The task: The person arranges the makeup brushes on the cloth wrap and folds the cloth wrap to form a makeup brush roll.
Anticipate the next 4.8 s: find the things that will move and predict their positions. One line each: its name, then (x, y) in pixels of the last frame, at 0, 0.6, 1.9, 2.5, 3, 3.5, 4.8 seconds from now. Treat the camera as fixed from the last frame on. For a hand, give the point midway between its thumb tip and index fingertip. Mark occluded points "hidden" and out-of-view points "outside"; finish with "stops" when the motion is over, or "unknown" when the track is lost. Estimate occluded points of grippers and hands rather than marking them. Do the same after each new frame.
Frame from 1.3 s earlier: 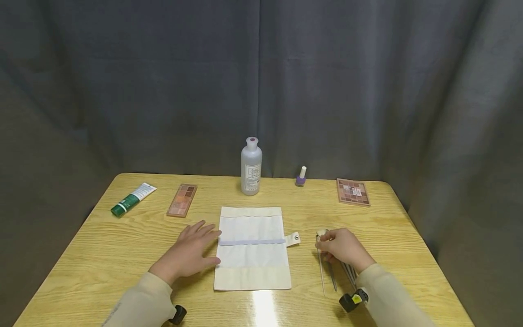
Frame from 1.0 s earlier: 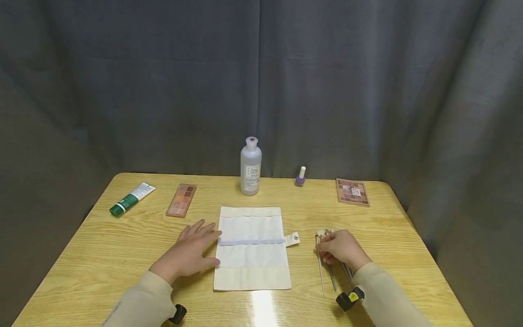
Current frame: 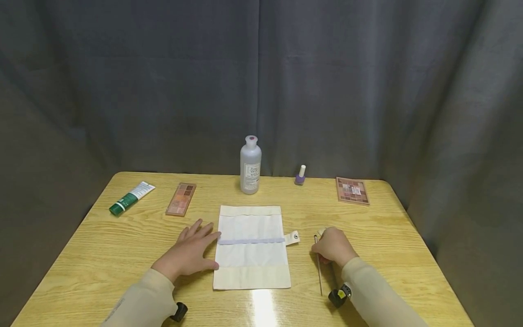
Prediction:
thin white brush with small dark tip: (318, 263) (318, 256) (263, 217) (240, 207) (229, 213) (227, 223) (225, 243)
right hand: (314, 248) (313, 236) (267, 199) (246, 191) (233, 198) (230, 208) (227, 226)

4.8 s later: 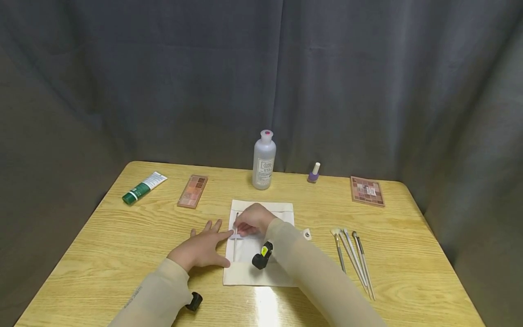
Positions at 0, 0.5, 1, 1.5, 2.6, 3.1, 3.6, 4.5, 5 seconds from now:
fan brush with gray handle: (340, 256) (340, 256) (340, 256) (340, 256) (340, 256) (340, 256) (346, 263) (337, 254) (323, 234)
right hand: (238, 222) (236, 221) (235, 226) (240, 227) (302, 209) (333, 221) (336, 241) (327, 232) (318, 215)

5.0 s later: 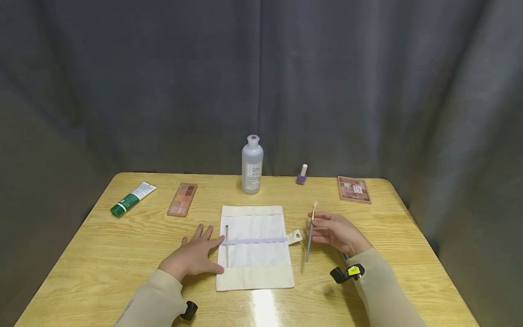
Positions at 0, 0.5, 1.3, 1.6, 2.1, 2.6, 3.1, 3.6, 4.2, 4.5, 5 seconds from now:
fan brush with gray handle: (311, 233) (281, 215) (245, 212) (242, 216) (237, 231) (234, 241) stops
right hand: (308, 215) (282, 199) (247, 199) (244, 206) (239, 218) (238, 228) (239, 231) (243, 225) (291, 212) (315, 214) (331, 227)

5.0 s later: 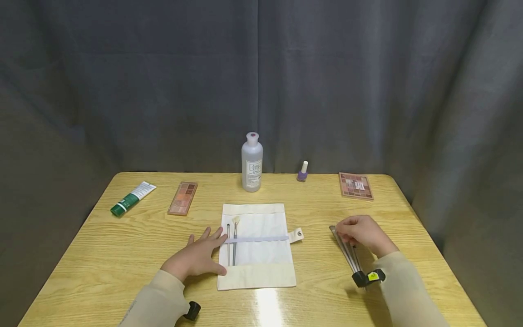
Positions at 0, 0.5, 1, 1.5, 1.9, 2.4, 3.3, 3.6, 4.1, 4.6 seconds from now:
white brush with fluffy gray tip: (344, 253) (345, 253) (341, 252) (325, 228) (304, 216) (278, 204) (252, 212) (250, 222) (249, 228) (247, 235)
right hand: (332, 225) (337, 241) (333, 240) (320, 219) (303, 203) (280, 191) (253, 201) (251, 208) (249, 213) (249, 220)

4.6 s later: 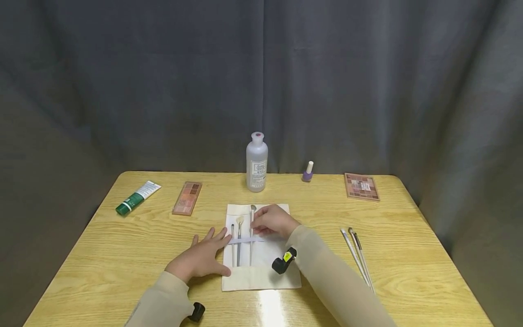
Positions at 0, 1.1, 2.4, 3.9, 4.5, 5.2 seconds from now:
pale lavender angled brush: (354, 256) (354, 256) (356, 257) (328, 232) (283, 202) (265, 215)
right hand: (253, 221) (257, 231) (339, 230) (324, 218) (287, 186) (266, 204)

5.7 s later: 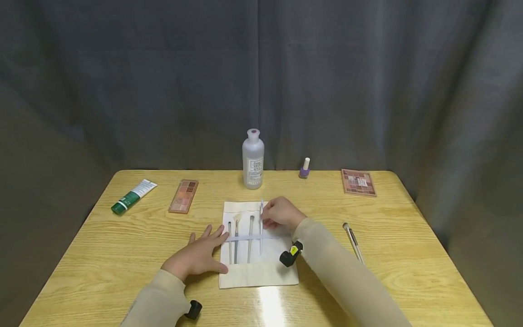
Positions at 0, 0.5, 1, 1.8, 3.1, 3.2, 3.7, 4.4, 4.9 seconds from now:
pale lavender angled brush: (261, 228) (262, 237) stops
white brush with dark brown bristles: (358, 250) (358, 250) (358, 250) hidden hidden hidden (365, 262) (366, 257) (343, 224)
right hand: (262, 213) (262, 222) (264, 227) (276, 214) (349, 237) (349, 237) (354, 239) (356, 236) (337, 203)

